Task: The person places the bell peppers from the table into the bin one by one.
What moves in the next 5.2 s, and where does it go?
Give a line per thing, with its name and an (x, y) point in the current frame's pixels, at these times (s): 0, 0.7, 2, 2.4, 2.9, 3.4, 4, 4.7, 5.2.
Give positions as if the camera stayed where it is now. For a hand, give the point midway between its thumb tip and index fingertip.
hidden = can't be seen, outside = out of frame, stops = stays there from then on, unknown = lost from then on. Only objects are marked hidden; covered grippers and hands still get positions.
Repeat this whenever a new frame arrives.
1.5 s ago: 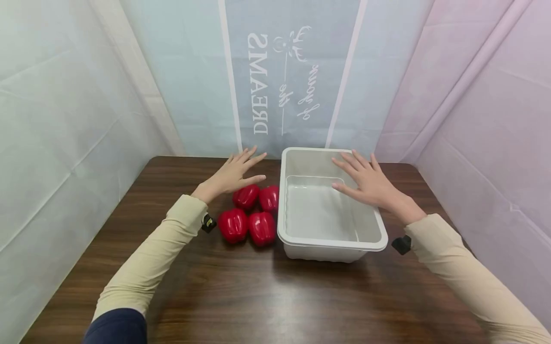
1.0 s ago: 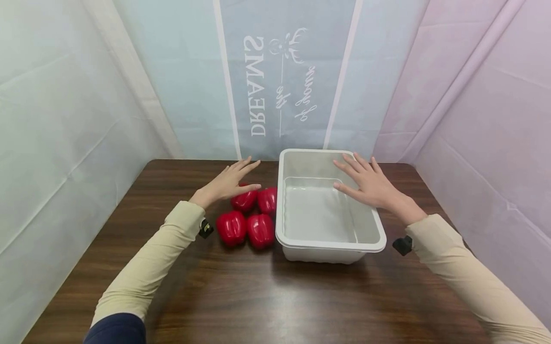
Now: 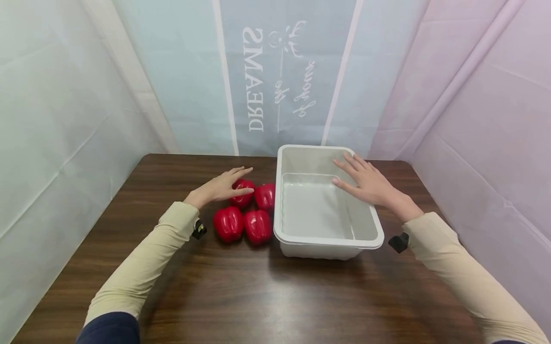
red bell pepper: (242, 193) (242, 193) (241, 192) (239, 192) (241, 190) (241, 185) (242, 181) (245, 178) (248, 175)

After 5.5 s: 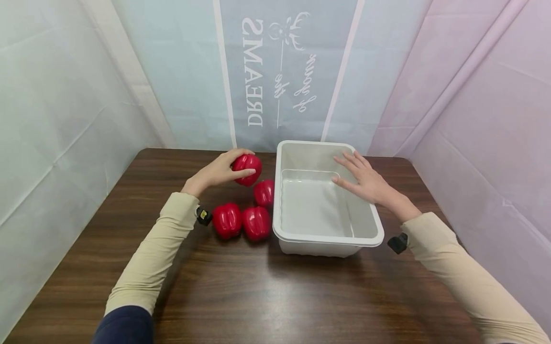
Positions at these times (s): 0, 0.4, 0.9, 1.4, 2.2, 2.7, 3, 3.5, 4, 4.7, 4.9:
red bell pepper: (247, 169) (250, 168) (253, 166) (254, 166) (255, 165) (257, 162) (259, 161) (260, 161) (261, 159) (263, 155) (264, 155)
left hand: (256, 166) (259, 164) (262, 161) (263, 161) (265, 160) (267, 157) (268, 157) (269, 156) (271, 153) (272, 150) (273, 149)

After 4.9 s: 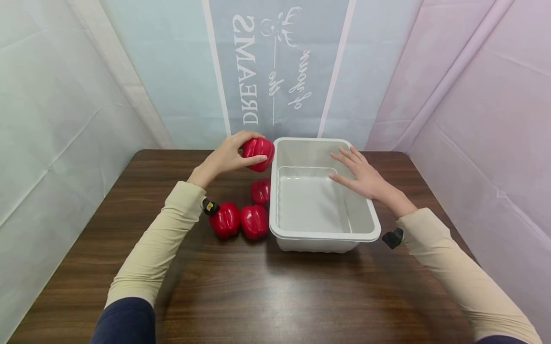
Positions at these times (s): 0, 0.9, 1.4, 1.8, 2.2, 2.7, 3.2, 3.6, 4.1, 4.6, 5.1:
red bell pepper: (258, 155) (264, 156) (269, 154) (270, 153) (273, 152) (276, 152) (279, 152) (281, 152) (284, 153) (287, 154) (288, 155)
left hand: (267, 149) (273, 150) (278, 147) (280, 147) (283, 147) (286, 146) (289, 146) (291, 147) (294, 148) (296, 150) (299, 151)

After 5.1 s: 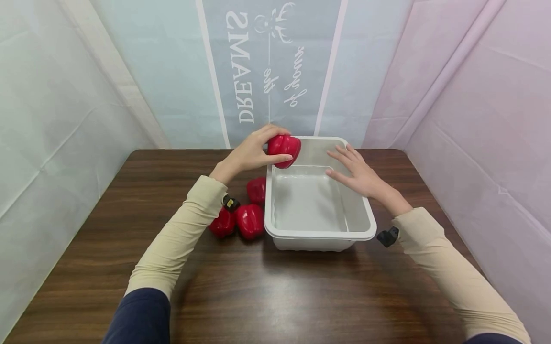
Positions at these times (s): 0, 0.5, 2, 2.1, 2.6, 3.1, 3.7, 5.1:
red bell pepper: (283, 151) (286, 155) (289, 159) (289, 159) (290, 160) (290, 163) stops
left hand: (294, 147) (296, 151) (299, 155) (300, 156) (301, 157) (302, 159) stops

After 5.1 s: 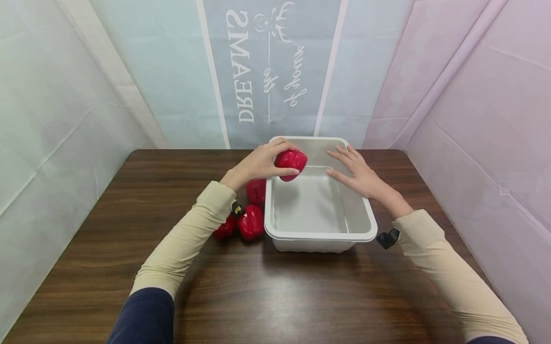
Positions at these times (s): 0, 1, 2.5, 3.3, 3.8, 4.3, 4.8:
red bell pepper: (291, 165) (323, 201) stops
left hand: (302, 161) (292, 154) (276, 158) (273, 158) (268, 159) (265, 161) (261, 166)

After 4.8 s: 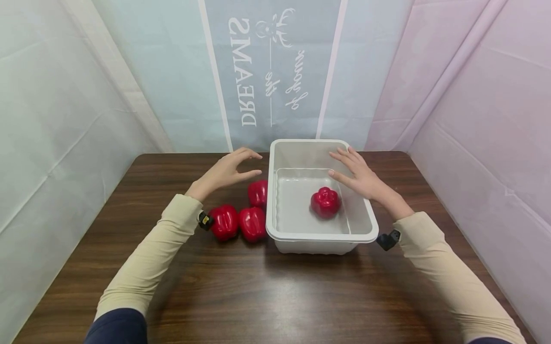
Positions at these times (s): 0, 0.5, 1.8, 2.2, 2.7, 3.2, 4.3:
left hand: (262, 168) (263, 168) (261, 176) (261, 179) (262, 182) (263, 185) (265, 189)

